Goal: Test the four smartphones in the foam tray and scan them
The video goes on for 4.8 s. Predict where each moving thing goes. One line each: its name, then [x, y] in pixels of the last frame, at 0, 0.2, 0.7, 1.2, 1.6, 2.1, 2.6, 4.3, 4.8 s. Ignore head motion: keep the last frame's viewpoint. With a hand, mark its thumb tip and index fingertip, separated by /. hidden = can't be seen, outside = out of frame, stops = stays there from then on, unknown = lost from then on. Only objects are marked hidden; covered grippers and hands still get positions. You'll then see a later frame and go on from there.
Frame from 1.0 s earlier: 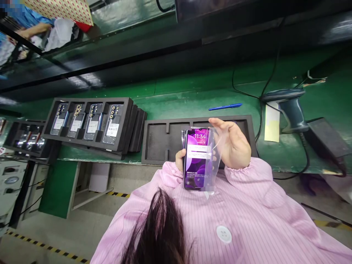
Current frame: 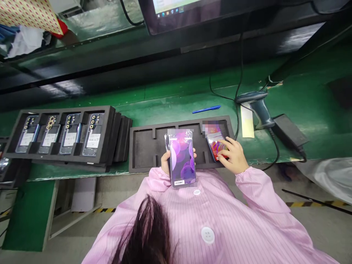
smartphone with loose protective film: [182, 158] [183, 158] [185, 158] [189, 154] [194, 143] stops
smartphone with white sticker: hidden hidden hidden hidden [165, 157] [173, 158] [173, 158] hidden [172, 155]
left hand: [171, 151]/[189, 146] [171, 151]/[189, 145] [175, 152]/[193, 150] [179, 150]/[187, 152] [158, 152]/[167, 144] [164, 149]/[180, 144] [164, 151]/[177, 143] unknown
right hand: [218, 154]/[218, 156] [223, 147]/[221, 140] [205, 141]/[226, 125] [196, 146]/[191, 148] [199, 134]/[198, 137] [216, 151]/[229, 136] [208, 156]/[204, 147] [184, 174]/[179, 177] [185, 159]/[177, 141]

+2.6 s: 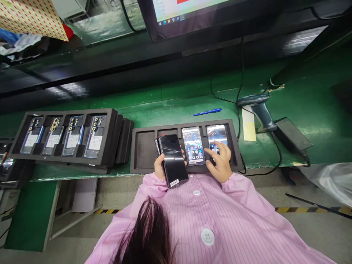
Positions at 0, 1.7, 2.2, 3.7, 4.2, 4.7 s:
smartphone with white sticker: [174, 161] hidden [171, 159] [169, 160] [167, 153] [167, 149]
smartphone with white sticker: hidden hidden hidden [161, 162] [134, 164] [134, 164]
right hand: [208, 159]/[205, 150] [184, 178]/[179, 180] [186, 162]/[178, 145] [177, 151]/[172, 149] [173, 146]/[174, 145] [170, 144]/[172, 140]

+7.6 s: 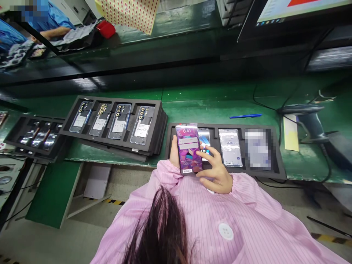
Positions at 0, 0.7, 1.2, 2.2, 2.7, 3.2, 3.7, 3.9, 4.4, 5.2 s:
smartphone with white sticker: [189, 149] [186, 147] [179, 145] [181, 143] stops
left hand: [175, 135]/[199, 141] [173, 134]/[192, 140] [173, 133]/[176, 139] [177, 139]/[172, 135] [171, 146]/[166, 139] [173, 153]/[167, 145] [170, 153]/[166, 145] [170, 153]/[165, 145] [193, 161]/[198, 155] [181, 152]/[179, 143]
right hand: [201, 178]/[197, 178] [214, 162]/[216, 143] [198, 163]/[195, 158] [264, 166]/[261, 160] [272, 165]/[269, 159] [273, 164]/[277, 160] [277, 166]/[281, 161] [269, 166]/[274, 159] [244, 173]/[243, 171] [253, 167]/[250, 160]

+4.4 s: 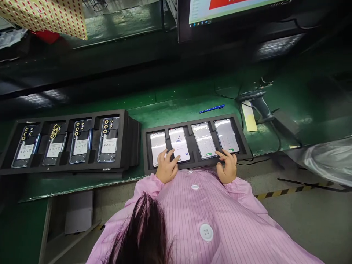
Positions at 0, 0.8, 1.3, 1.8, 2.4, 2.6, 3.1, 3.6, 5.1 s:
left hand: [174, 164]/[177, 156] [161, 158]/[157, 149] [161, 157]/[156, 149] [160, 158]/[156, 149] [160, 158]/[157, 149] [160, 158]/[156, 149] [160, 158]/[155, 149] [160, 158]/[155, 150] [157, 158]/[152, 150]
right hand: [220, 163]/[218, 162] [227, 155]/[223, 149] [228, 152]/[224, 147] [227, 149]/[223, 145] [233, 151]/[229, 146] [230, 152]/[225, 147] [209, 157]/[203, 153] [208, 156]/[204, 153] [210, 156]/[207, 155]

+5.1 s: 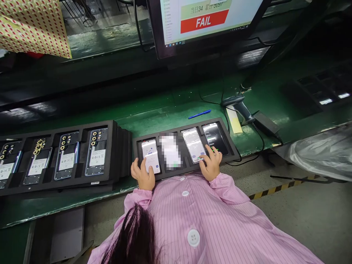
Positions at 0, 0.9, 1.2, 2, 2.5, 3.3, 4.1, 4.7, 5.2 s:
left hand: [149, 167]/[144, 159] [141, 169]/[136, 164] [141, 169]/[136, 164] [141, 169]/[136, 164] [141, 168]/[136, 163] [142, 182]/[137, 171] [155, 190]/[144, 171] stops
right hand: [201, 160]/[198, 159] [179, 166]/[177, 163] [178, 164]/[177, 163] [174, 168]/[172, 165] [171, 169]/[169, 167] [165, 175]/[164, 175] [157, 178]/[157, 175] [161, 175]/[161, 172] [161, 174]/[162, 173]

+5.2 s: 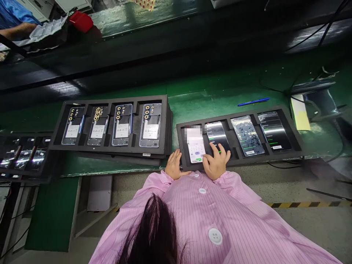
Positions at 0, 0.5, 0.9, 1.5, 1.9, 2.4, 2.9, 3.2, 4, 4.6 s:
left hand: [189, 172]/[182, 153] [190, 172]/[182, 153] [190, 173]/[186, 156] [190, 172]/[188, 157] [189, 172]/[187, 157] [187, 171]/[185, 156] [186, 167]/[184, 156] [186, 167]/[176, 151] [174, 148]/[175, 150] [171, 150]/[174, 153]
right hand: [202, 158]/[201, 157] [200, 159]/[198, 157] [203, 160]/[201, 158] [200, 160]/[199, 161] [203, 157]/[205, 163] [228, 147]/[228, 155] [251, 145]/[244, 146] [259, 141]/[255, 147] [253, 140]/[248, 133] [282, 137]/[274, 132]

